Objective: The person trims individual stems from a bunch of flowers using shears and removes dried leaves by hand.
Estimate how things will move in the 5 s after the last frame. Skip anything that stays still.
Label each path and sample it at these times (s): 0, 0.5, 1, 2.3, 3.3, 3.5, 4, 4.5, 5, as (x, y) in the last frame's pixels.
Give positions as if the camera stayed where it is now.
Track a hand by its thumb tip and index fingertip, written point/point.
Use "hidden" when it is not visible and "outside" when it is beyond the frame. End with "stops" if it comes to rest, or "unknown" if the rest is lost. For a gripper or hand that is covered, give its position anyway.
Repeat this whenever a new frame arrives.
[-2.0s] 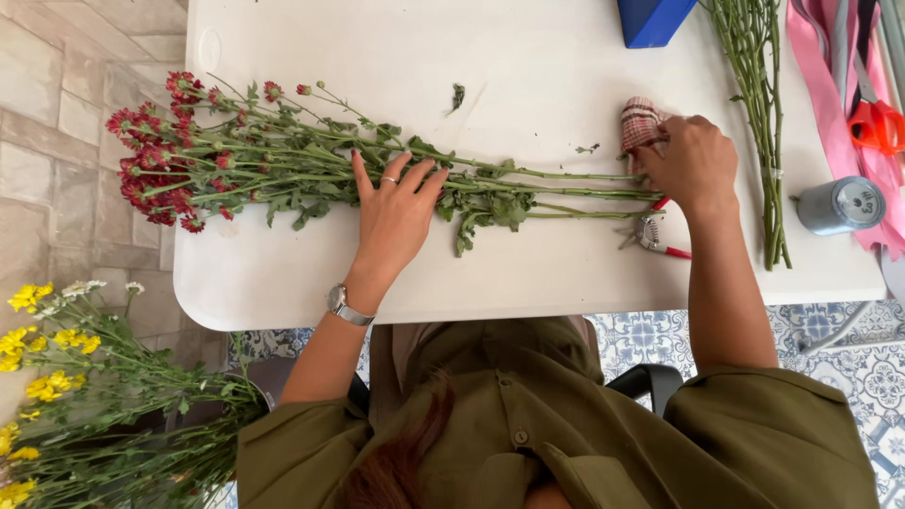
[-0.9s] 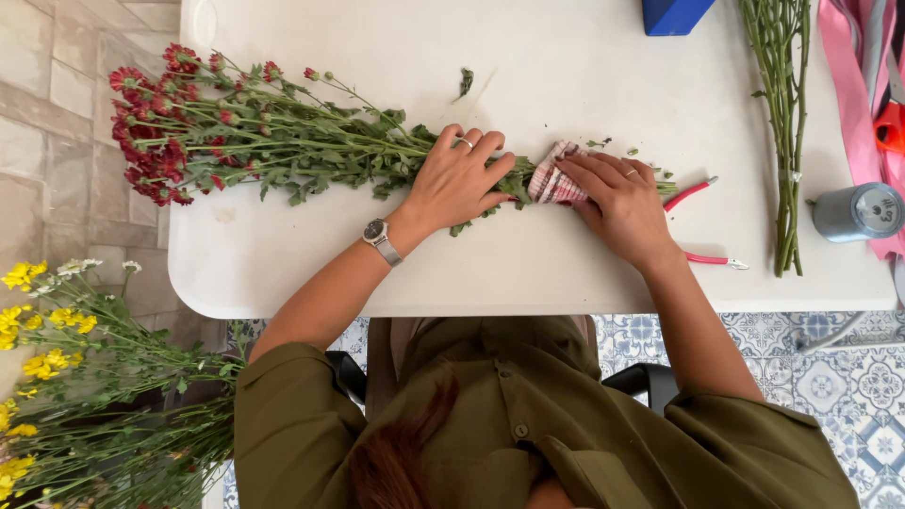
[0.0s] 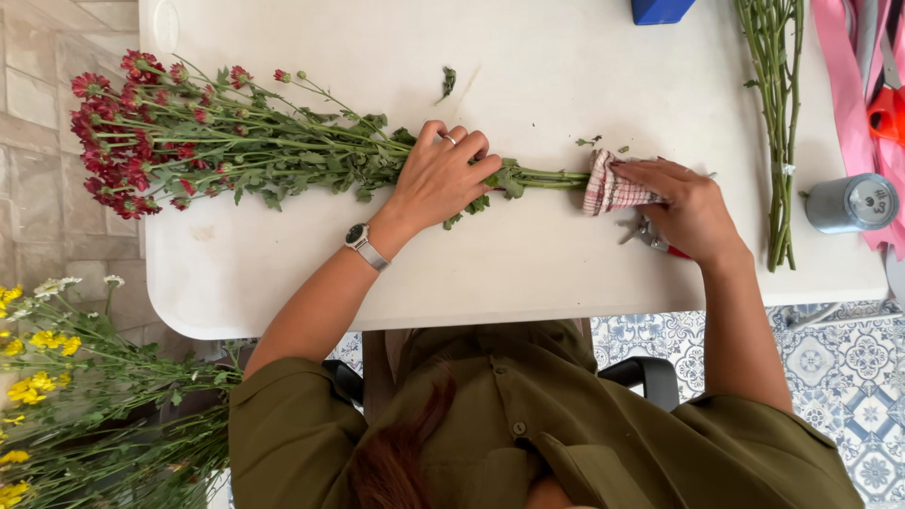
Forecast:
red plaid cloth: (614, 185) (597, 177) (601, 181) (659, 89) stops
red-handled pruning shears: (656, 236) (656, 236) (656, 236) (656, 236) (508, 255) (461, 239) (445, 229) stops
bunch of red chrysanthemums: (325, 153) (326, 151) (329, 150) (349, 128) (362, 121) (351, 131) stops
single red chrysanthemum stem: hidden hidden hidden hidden hidden hidden hidden (381, 88) (357, 74)
left hand: (485, 170)/(481, 169) (485, 176)/(479, 168) (493, 184)/(479, 167) (517, 177)/(503, 160) (521, 169)/(507, 147) (506, 145)/(520, 129) (362, 127)/(372, 105) (349, 108)/(355, 91) (381, 109)/(367, 69)
right hand: (658, 206)/(619, 171) (613, 192)/(597, 166) (629, 204)/(604, 157) (640, 154)/(634, 133) (503, 277)/(525, 214) (457, 260)/(475, 198) (509, 154)/(503, 125) (493, 114)/(491, 113) (481, 112)/(482, 111)

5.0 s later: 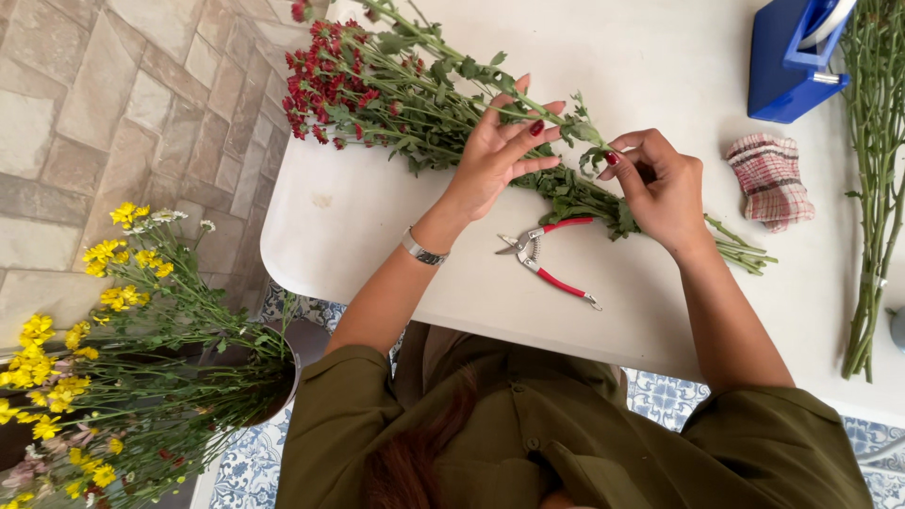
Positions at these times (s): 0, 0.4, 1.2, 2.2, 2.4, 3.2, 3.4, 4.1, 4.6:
red-handled pruning shears: (542, 252) (542, 252) (549, 257) (627, 168) (624, 166) (622, 167) (658, 153) (726, 149) (733, 141)
single red chrysanthemum stem: (520, 99) (523, 109) (526, 118) (491, 118) (488, 119) (485, 115) (490, 115) (539, 115) (552, 112)
left hand: (535, 132)/(531, 97) (547, 121)/(543, 128) (525, 118)/(517, 112) (524, 124)/(510, 114) (522, 125)/(509, 115) (517, 125)/(506, 114) (513, 120)/(500, 109) (536, 138)/(532, 157) (604, 133)/(613, 136)
right hand: (615, 155)/(617, 155) (638, 163)/(631, 148) (575, 304)/(578, 226) (630, 210)/(674, 152) (634, 206)/(667, 152) (649, 201)/(659, 161) (645, 207)/(703, 149) (689, 199)/(742, 157) (698, 190)/(743, 152)

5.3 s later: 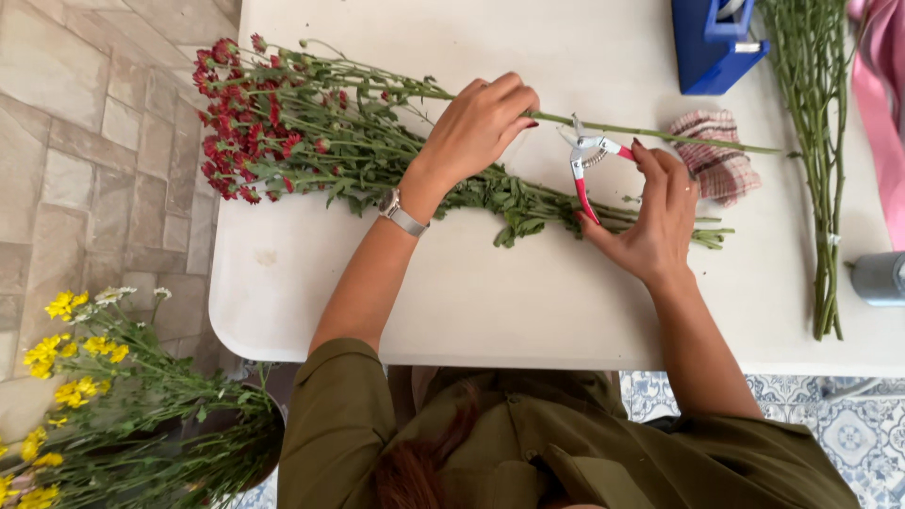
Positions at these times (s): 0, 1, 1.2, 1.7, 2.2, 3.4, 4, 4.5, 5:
red-handled pruning shears: (594, 158) (592, 143) (591, 140) (595, 137) (670, 139) (788, 156) (750, 140) (766, 138) (751, 132)
single red chrysanthemum stem: (488, 105) (477, 93) (475, 93) (478, 89) (488, 90) (517, 71) (505, 76) (505, 72) (502, 79)
left hand: (531, 119)/(528, 116) (533, 105)/(529, 103) (532, 102)/(529, 100) (529, 97)/(530, 94) (522, 98)/(528, 96) (645, 74)/(632, 85) (632, 89)/(622, 101) stops
right hand: (583, 211)/(638, 150) (577, 201)/(632, 141) (579, 194)/(626, 142) (604, 185)/(626, 142) (637, 198)/(708, 120) (746, 207)/(818, 133) (722, 193)/(755, 129) (737, 195)/(770, 125) (721, 180)/(754, 131)

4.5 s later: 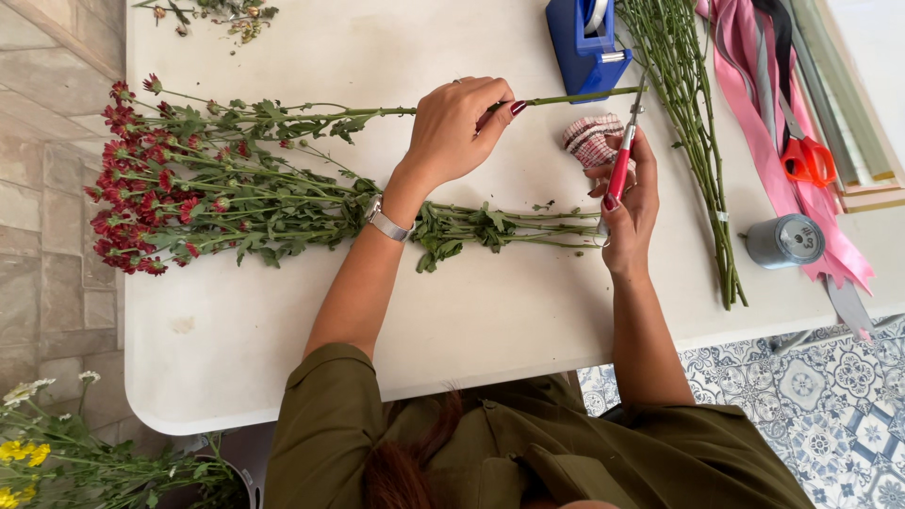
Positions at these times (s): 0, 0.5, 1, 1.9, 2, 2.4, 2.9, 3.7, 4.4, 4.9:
red-handled pruning shears: (626, 143) (618, 137) (655, 143) (709, 137) (691, 135) (666, 138) (482, 225) (478, 193) stops
bunch of red chrysanthemums: (325, 216) (325, 216) (325, 216) (325, 216) (325, 216) (325, 216) (354, 234) (344, 267) stops
single red chrysanthemum stem: (389, 110) (389, 116) (392, 120) (409, 78) (410, 75) (402, 96) (414, 112) stops
left hand: (504, 107)/(501, 116) (503, 108)/(500, 119) (516, 126)/(508, 140) unknown
right hand: (611, 199)/(632, 129) (603, 184)/(622, 135) (632, 192)/(639, 136) (717, 176)/(696, 130) (703, 165)/(678, 124) (683, 155)/(674, 127) (503, 245)/(494, 183) (507, 212)/(500, 159) (480, 216)/(478, 214) (482, 210)/(488, 217)

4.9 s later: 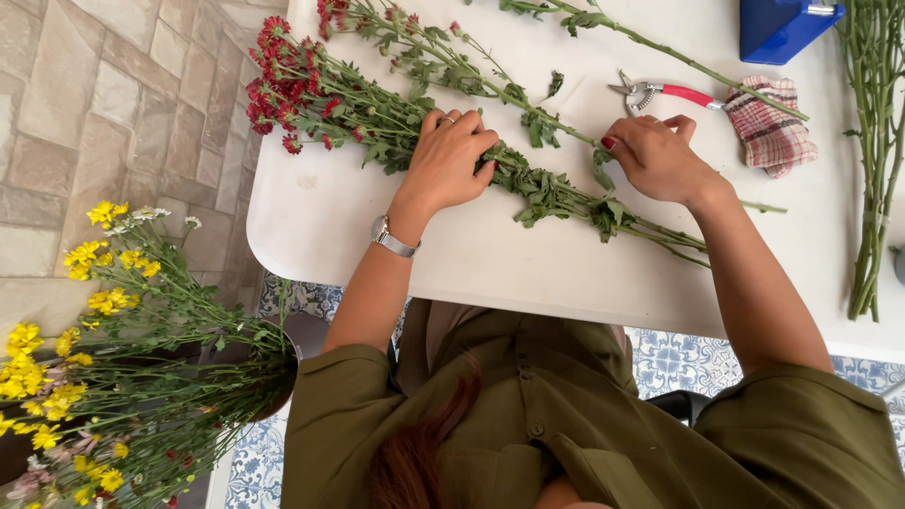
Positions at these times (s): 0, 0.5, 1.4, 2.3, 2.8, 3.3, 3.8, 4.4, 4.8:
red-handled pruning shears: (653, 99) (653, 99) (653, 99) (653, 99) (653, 99) (649, 97) (673, 69) (636, 138) (618, 121)
single red chrysanthemum stem: (530, 109) (568, 78) (516, 72) (502, 72) (505, 85) (504, 77) (498, 80) (485, 75) (491, 68)
left hand: (490, 164)/(489, 150) (528, 104)/(531, 78) (517, 81)/(518, 62) (521, 84)/(516, 71) (530, 96)/(517, 85) (522, 81)/(498, 83) (510, 77)/(489, 81) (503, 72)/(479, 88) (506, 69)/(489, 78)
right hand: (616, 141)/(617, 151) (646, 132)/(651, 129) (626, 122)/(629, 110) (588, 100)/(590, 95) (654, 73)/(649, 50) (644, 147)/(667, 75) (673, 121)/(701, 54) (637, 203)/(651, 127) (615, 173)/(633, 119)

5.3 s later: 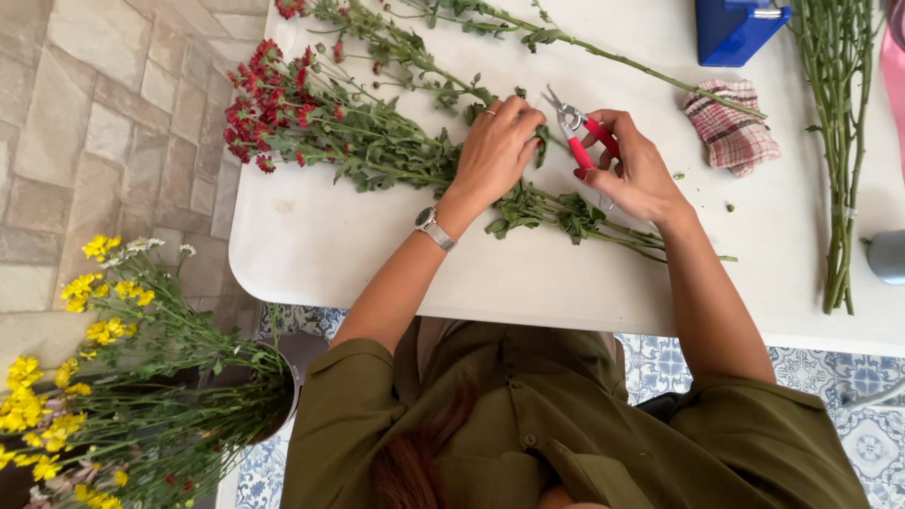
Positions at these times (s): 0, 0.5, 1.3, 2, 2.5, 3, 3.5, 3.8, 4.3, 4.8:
red-handled pruning shears: (580, 130) (611, 137) (578, 155) (688, 131) (735, 170) (743, 171) (744, 159) (741, 156) (761, 172) (784, 171)
single red chrysanthemum stem: (478, 93) (479, 92) (473, 91) (480, 92) (491, 74) (510, 48) (507, 49) (507, 51) (501, 51) (540, 26)
left hand: (535, 145)/(543, 124) (538, 131)/(545, 124) (535, 119)/(542, 113) (527, 161)/(515, 162) (546, 102)/(544, 95) (548, 63)/(549, 59) (547, 63)/(548, 58) (547, 65)/(546, 62) (542, 61)/(550, 63) (609, 32)/(612, 38)
right hand: (579, 178)/(590, 128) (612, 195)/(634, 130) (593, 197)/(600, 146) (675, 191)/(715, 125) (715, 216)/(743, 150) (713, 207)/(727, 169) (710, 198)/(732, 157) (706, 197)/(730, 158) (726, 215)/(753, 169) (750, 209)/(778, 161)

